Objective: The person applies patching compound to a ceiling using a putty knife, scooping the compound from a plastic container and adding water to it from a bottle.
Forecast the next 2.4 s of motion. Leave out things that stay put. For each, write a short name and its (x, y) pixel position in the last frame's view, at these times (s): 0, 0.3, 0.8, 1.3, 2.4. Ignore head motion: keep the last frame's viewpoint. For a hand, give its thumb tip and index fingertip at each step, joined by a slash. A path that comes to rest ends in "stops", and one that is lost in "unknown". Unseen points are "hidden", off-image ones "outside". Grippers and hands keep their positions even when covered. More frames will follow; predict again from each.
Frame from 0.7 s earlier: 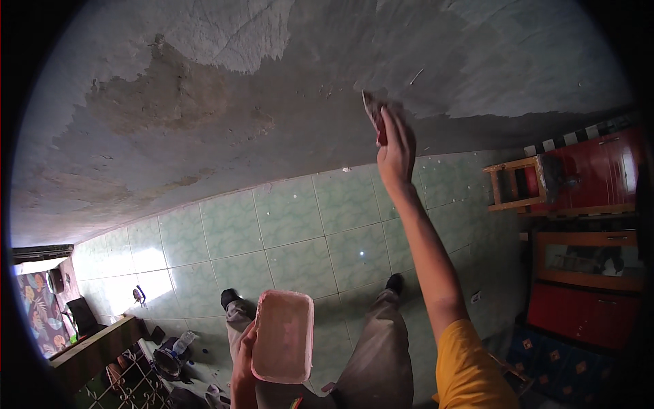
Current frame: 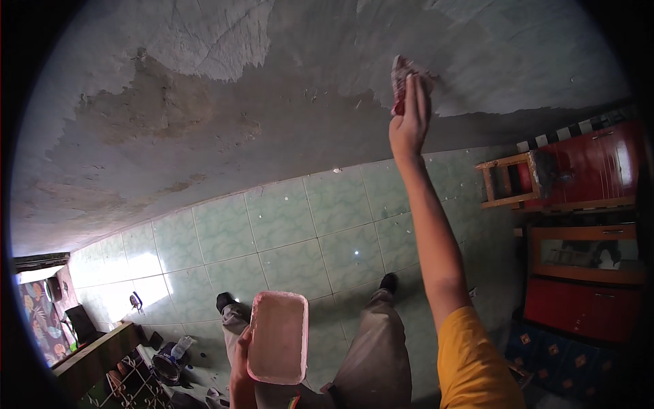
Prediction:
putty knife with red handle: (402, 82) (358, 118) (359, 135) (354, 129) hidden
left hand: (241, 333)/(259, 319) (243, 333)/(262, 319) (238, 332)/(256, 319) (231, 347)/(254, 330) unknown
right hand: (406, 101)/(410, 74) (371, 135)/(367, 111) (366, 150)/(367, 127) (359, 144)/(362, 138) unknown

